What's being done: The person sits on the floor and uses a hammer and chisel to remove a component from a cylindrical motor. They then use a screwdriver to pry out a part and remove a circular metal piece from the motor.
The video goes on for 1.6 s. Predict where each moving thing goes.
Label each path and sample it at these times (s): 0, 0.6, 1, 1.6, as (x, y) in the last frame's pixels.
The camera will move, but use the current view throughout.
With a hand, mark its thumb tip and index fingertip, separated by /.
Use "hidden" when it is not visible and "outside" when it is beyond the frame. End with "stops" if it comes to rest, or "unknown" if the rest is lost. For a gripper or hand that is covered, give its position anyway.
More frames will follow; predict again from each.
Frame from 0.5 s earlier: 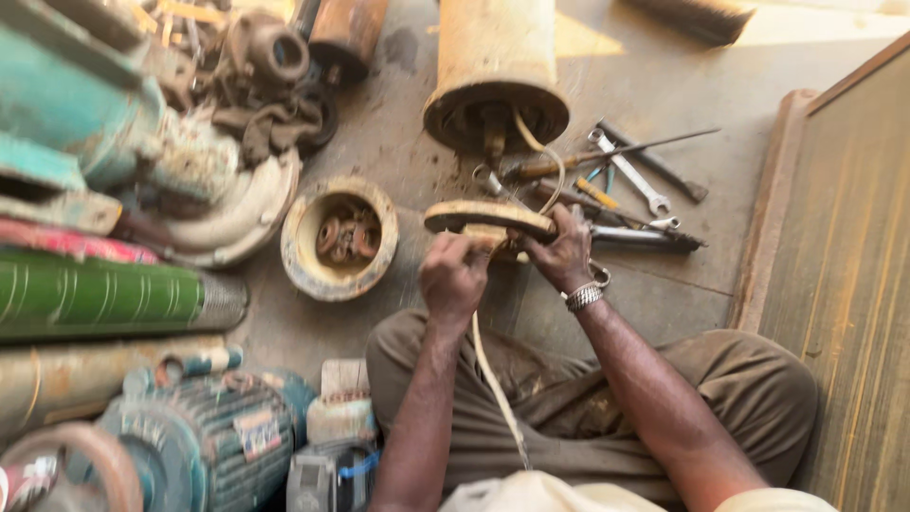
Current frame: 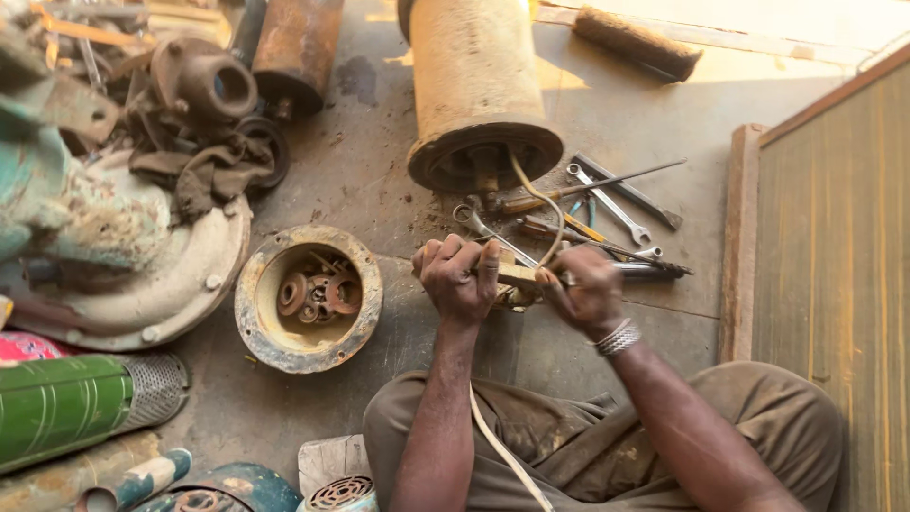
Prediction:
circular metal motor end cover: (503, 272) (493, 309) (495, 311) (493, 304)
beige motor power cable: (553, 247) (592, 188) (644, 154) (727, 84)
left hand: (499, 242)/(487, 259) (476, 256)/(468, 277) (487, 262)/(476, 285) (473, 252)/(468, 275)
right hand: (542, 269)/(552, 271) (623, 153)/(629, 167) (524, 288)/(507, 262) (602, 219)/(594, 201)

